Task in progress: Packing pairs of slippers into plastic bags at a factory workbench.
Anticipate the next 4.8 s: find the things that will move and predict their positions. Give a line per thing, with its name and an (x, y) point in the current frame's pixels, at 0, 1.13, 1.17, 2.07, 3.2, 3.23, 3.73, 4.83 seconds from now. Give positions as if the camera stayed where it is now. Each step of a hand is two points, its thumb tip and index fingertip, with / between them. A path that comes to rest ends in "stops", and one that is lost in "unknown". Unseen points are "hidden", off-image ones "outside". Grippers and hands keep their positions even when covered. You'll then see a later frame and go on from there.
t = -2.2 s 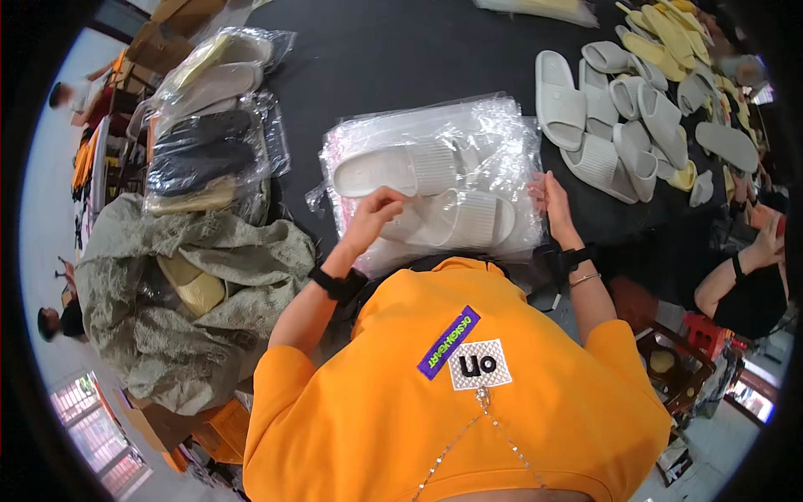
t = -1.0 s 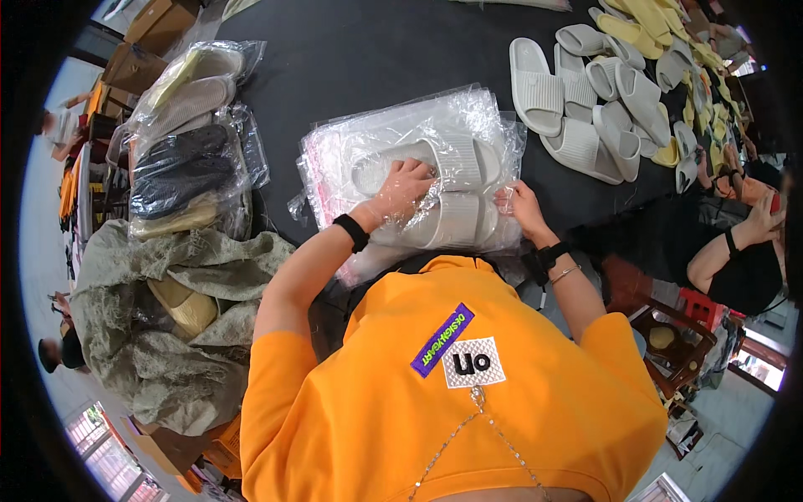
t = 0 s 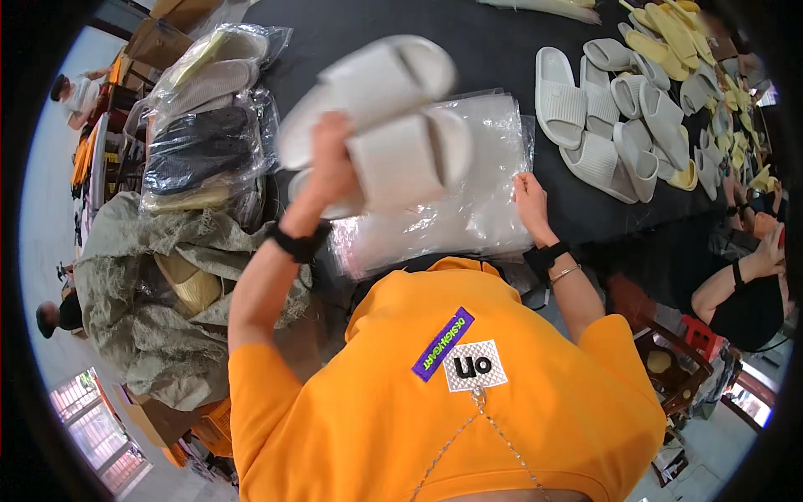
pair of light grey slippers: (380, 125) (442, 149) (433, 142) (356, 189) (370, 165) (380, 161) (501, 181) hidden
left hand: (355, 150)/(355, 131) (435, 153)/(444, 144) (426, 147)/(434, 138) (343, 201)/(346, 187) (353, 179)/(356, 167) (356, 178)/(361, 163) (439, 191)/(443, 159) (367, 197)/(345, 180)
right hand: (516, 178)/(516, 181) (508, 226)/(505, 222) (507, 226)/(504, 221) (514, 217)/(509, 211) (468, 240)/(481, 198) (469, 236)/(482, 195) (532, 188)/(534, 165) (506, 188)/(516, 169)

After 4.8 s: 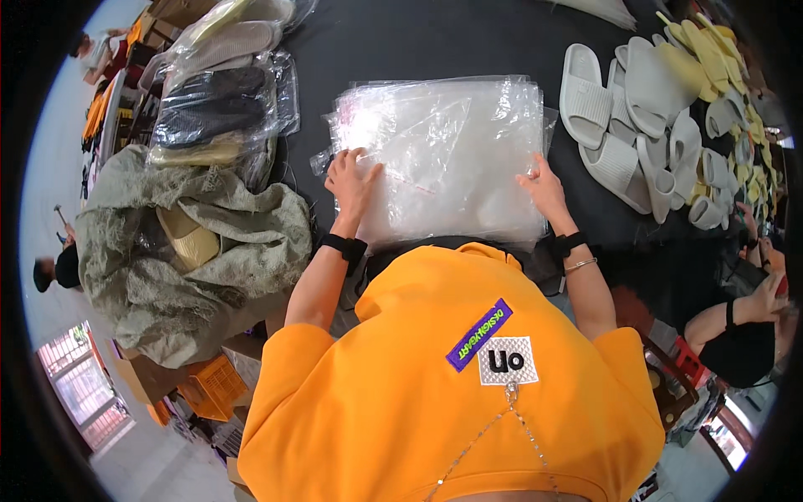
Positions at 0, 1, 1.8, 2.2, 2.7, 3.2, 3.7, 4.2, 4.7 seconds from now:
clear plastic bag: (445, 166) (609, 127) (481, 129) (446, 160) (440, 159) hidden hidden hidden hidden
left hand: (379, 169)/(358, 150) (412, 180)/(412, 161) (358, 117)/(351, 106) (379, 176)/(363, 151) (375, 167)/(337, 142) (381, 176)/(349, 143) (420, 238)/(424, 211) (468, 189)/(470, 135) (475, 123)/(478, 82)
right hand: (521, 178)/(533, 161) (664, 198)/(659, 192) (566, 157)/(561, 158) (537, 174)/(534, 174) (520, 180)/(541, 143) (514, 187)/(546, 153) (486, 236)/(493, 193) (491, 227)/(481, 170) (481, 232)/(481, 185)

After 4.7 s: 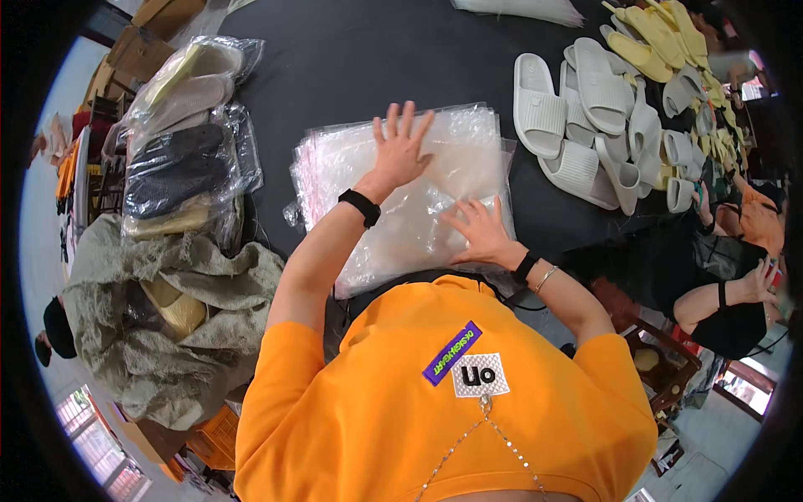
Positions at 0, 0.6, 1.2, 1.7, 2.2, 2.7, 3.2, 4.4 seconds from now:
stack of clear plastic bags: (404, 195) (405, 195) (408, 218) (395, 213) (394, 212) (395, 205) (390, 205) (397, 207)
left hand: (433, 155)/(430, 114) (418, 143)/(410, 117) (416, 161)/(404, 147) (397, 161)/(394, 128) (388, 285)/(396, 235) (390, 281)/(397, 232) (392, 269)/(400, 232) (142, 189)/(122, 202)
right hand: (454, 260)/(447, 215) (468, 220)/(486, 184) (465, 226)/(485, 189) (435, 279)/(422, 244) (441, 283)/(425, 256) (445, 261)/(427, 250) (433, 190)/(424, 176) (438, 181)/(435, 145)

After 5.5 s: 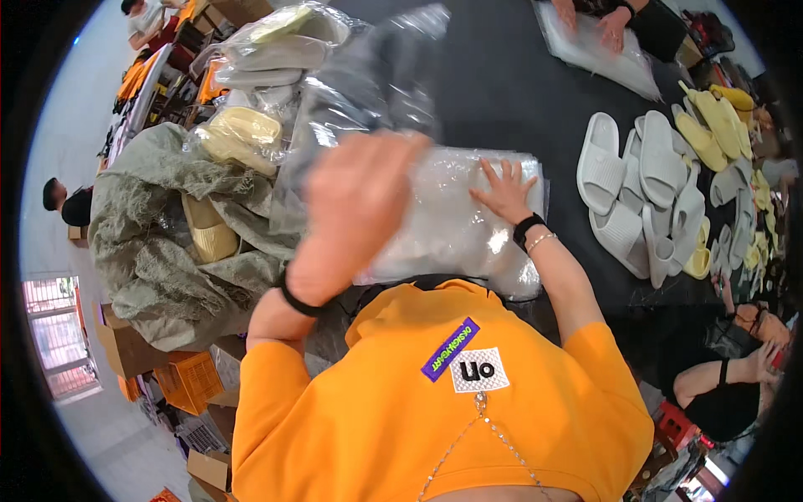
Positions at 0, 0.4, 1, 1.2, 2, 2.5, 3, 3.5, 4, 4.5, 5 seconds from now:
pair of black slippers: (364, 100) (428, 195) (436, 197) (438, 196) (412, 201) (358, 190) (435, 180) (406, 173) (484, 190) (462, 189) (411, 216)
clear plastic bag: (364, 107) (415, 202) (418, 204) (423, 201) (443, 205) (464, 211) (473, 246) (492, 226) (477, 246) stops
left hand: (393, 172)/(416, 142) (449, 217)/(459, 202) (354, 227)/(364, 206) (378, 225)/(389, 201) (395, 216)/(407, 198) (338, 198)/(343, 190) (407, 191)/(413, 182) (393, 178)/(399, 170) (483, 191)/(491, 186) (462, 199)/(468, 196) (398, 231)/(406, 219)
right hand: (475, 192)/(486, 162) (541, 184)/(540, 173) (510, 213)/(505, 220) (506, 216)/(502, 223) (523, 225)/(524, 223) (540, 233)/(541, 219) (512, 237)/(528, 213) (513, 273)/(512, 268) (516, 275)/(517, 262) (525, 272)/(527, 260) (506, 274)/(511, 255)

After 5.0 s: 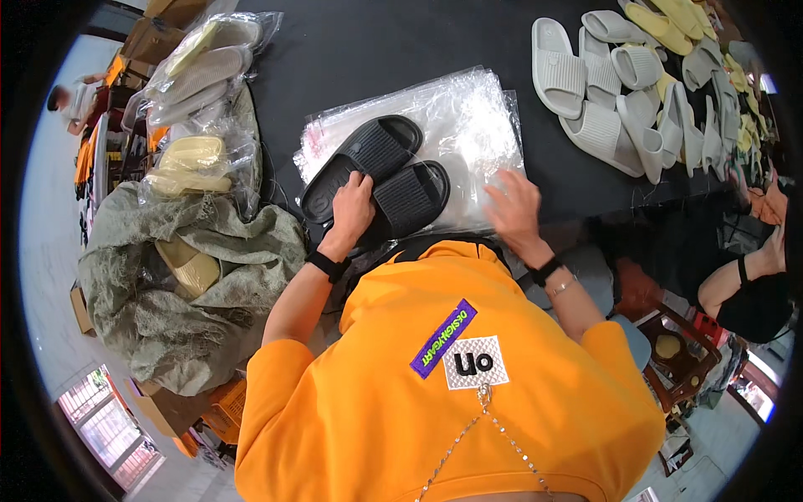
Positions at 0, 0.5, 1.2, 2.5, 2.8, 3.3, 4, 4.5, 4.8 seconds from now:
pair of black slippers: (376, 179) (363, 178) (392, 130) hidden hidden hidden hidden hidden hidden
pair of yellow slippers: (189, 166) (189, 166) (189, 166) (189, 166) (191, 165) (196, 163) (400, 135) (422, 148) (430, 144)
clear plastic bag: (199, 168) (199, 168) (199, 168) (199, 168) (198, 165) (204, 162) (391, 146) (410, 157) (414, 160)
left hand: (365, 198)/(369, 184) (348, 199)/(351, 183) (356, 153)/(365, 143) (232, 193)/(223, 185) (218, 185)/(210, 191) (208, 176)/(208, 183) (356, 210)/(352, 179) (232, 235)/(214, 222) (179, 208)/(167, 196)
right hand: (489, 208)/(488, 186) (455, 239)/(463, 188) (451, 158)/(471, 112) (501, 140)/(499, 121) (506, 153)/(501, 137) (508, 184)/(504, 169) (503, 154)/(486, 150) (490, 164)/(495, 147) (507, 162)/(512, 152)

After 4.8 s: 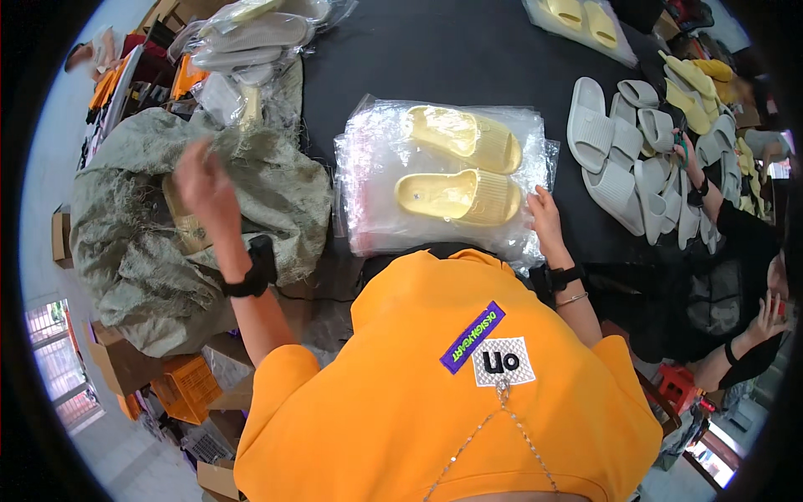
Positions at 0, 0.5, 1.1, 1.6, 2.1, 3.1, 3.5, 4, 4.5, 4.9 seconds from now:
pair of yellow slippers: (460, 167) (460, 167) (460, 167) (457, 166) (450, 164) (392, 165) (294, 119) (464, 114) (340, 152) (472, 159)
clear plastic bag: (445, 176) (450, 172) (448, 173) (454, 174) (455, 175) (451, 173) (444, 171) (448, 203) (456, 173) (447, 172)
left hand: (213, 151)/(206, 134) (367, 174)/(369, 159) (347, 154)/(371, 154) (447, 174)/(460, 156) (449, 170)/(453, 161) (383, 172)/(391, 163) (277, 131)/(276, 114) (446, 125)/(455, 106) (336, 156)/(334, 147) (474, 162)/(477, 155)
right hand: (529, 196)/(533, 189) (533, 202)/(529, 203) (526, 199)/(522, 198) (526, 196)/(520, 196) (524, 217)/(519, 215) (538, 217)/(536, 214) (525, 220)/(527, 207) (512, 227)/(512, 211) (518, 234)/(515, 217) (515, 240)/(511, 224)

